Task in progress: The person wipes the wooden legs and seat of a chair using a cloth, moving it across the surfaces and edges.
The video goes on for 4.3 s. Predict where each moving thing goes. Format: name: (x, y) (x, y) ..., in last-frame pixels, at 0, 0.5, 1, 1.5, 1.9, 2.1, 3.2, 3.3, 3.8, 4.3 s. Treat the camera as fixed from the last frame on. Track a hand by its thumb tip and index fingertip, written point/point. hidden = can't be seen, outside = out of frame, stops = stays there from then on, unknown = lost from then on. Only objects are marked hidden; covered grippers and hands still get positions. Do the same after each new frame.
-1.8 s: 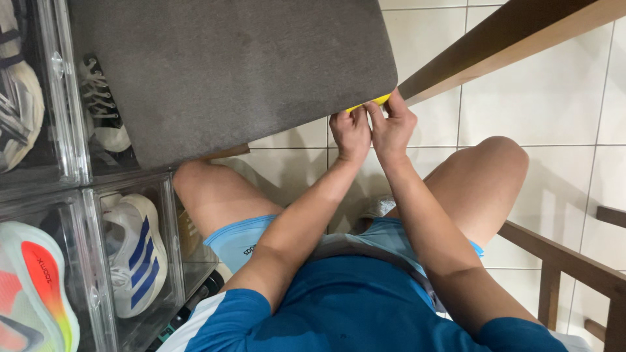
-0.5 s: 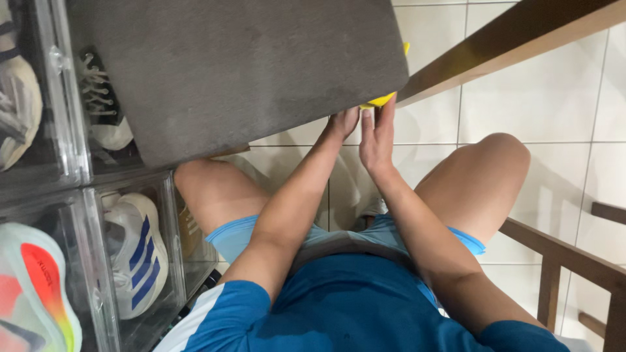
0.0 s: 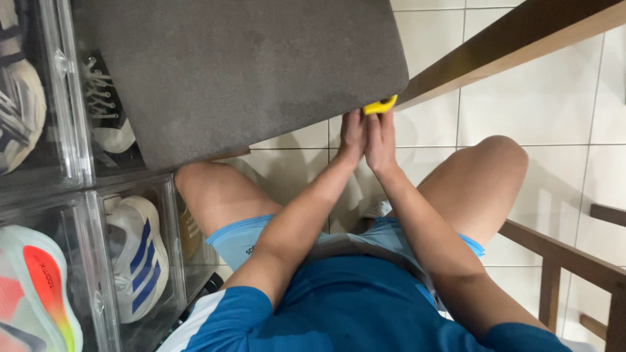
yellow cloth: (379, 106) (379, 107) (381, 106) (378, 106) (377, 105) (371, 108) (365, 114) (366, 115) (369, 117) (371, 110)
left hand: (366, 107)/(368, 102) (375, 113)/(370, 99) (375, 108)/(370, 98) (369, 111)/(362, 100) (373, 119)/(361, 98) (365, 111)/(359, 98) (359, 115)/(353, 99) (356, 111)/(349, 96) (352, 107)/(343, 93) (356, 107)/(352, 98)
right hand: (372, 114)/(377, 92) (386, 107)/(382, 90) (387, 103)/(383, 87) (379, 111)/(372, 99) (374, 109)/(367, 104) (364, 111)/(361, 106) (354, 114)/(355, 103) (354, 113)/(351, 103) (352, 121)/(347, 117) (362, 115)/(368, 101)

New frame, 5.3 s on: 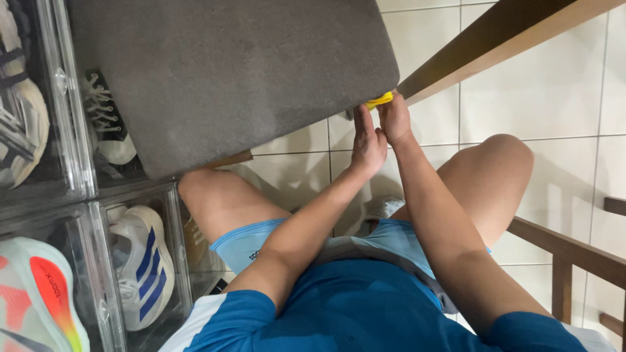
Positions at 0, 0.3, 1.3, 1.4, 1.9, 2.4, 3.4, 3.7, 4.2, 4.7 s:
yellow cloth: (379, 100) (376, 99) (359, 115) (361, 117) (362, 112) (378, 103) (361, 106) (384, 95) (388, 126) (392, 81)
wooden chair with gray seat: (237, 72) (237, 72) (237, 72) (237, 72) (237, 72) (250, 59) (290, 24) (303, 7) outside outside
left hand: (379, 129)/(360, 102) (381, 131)/(358, 101) (367, 156)/(353, 118) (358, 161)/(353, 125) (131, 147)/(109, 134) (143, 135)/(162, 125) (251, 127)/(248, 110) (292, 108)/(283, 98) (371, 30)/(329, 43) outside
right hand: (391, 89)/(377, 82) (374, 83)/(372, 72) (362, 83)/(352, 84) (361, 82)/(349, 86) (387, 89)/(377, 76) (380, 100)/(394, 82) (354, 114)/(350, 101) (377, 108)/(372, 99) (378, 138)/(378, 118) (384, 94)/(386, 76)

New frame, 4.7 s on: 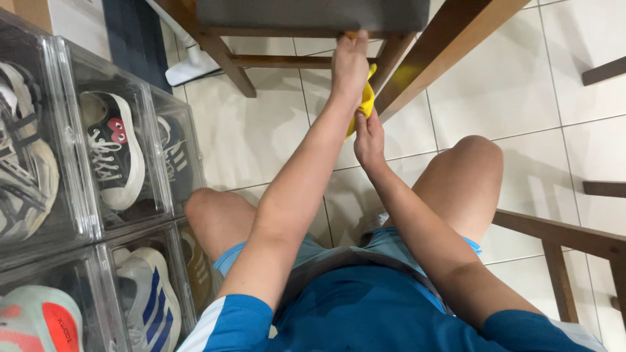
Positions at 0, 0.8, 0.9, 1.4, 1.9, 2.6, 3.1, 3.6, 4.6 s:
yellow cloth: (365, 101) (354, 112) (344, 110) (329, 115) (346, 121) (474, 177) (536, 193) (618, 190) (585, 184)
wooden chair with gray seat: (311, 14) (312, 10) (300, 16) (288, 15) outside stops
wooden chair with gray seat: (585, 241) (585, 241) (585, 241) (585, 241) (585, 241) (585, 241) (624, 282) outside outside
left hand: (362, 31)/(365, 31) (253, 73)/(225, 65) (215, 16)/outside (216, 15)/(183, 8) (356, 153)/(343, 116) (456, 175)/(479, 169) (523, 177)/(546, 181) (625, 185)/outside (596, 171)/(599, 187)
right hand: (360, 113)/(360, 98) (370, 112)/(362, 103) (360, 109)/(353, 98) (342, 112)/(335, 103) (358, 129)/(351, 122) (525, 215)/(538, 199) unknown

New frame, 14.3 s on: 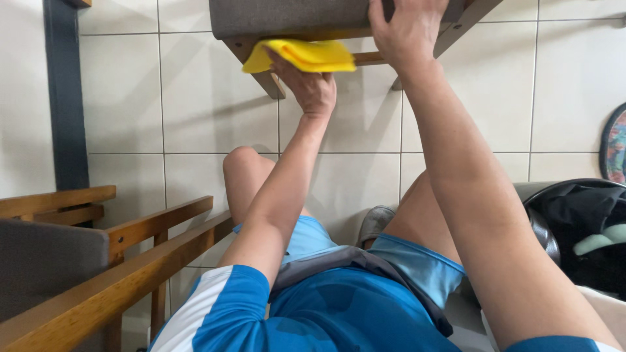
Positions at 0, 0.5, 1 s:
yellow cloth: (301, 56) (328, 52) (356, 42)
left hand: (337, 58)/(294, 43) (359, 64)/(335, 40) (407, 72)/(402, 40)

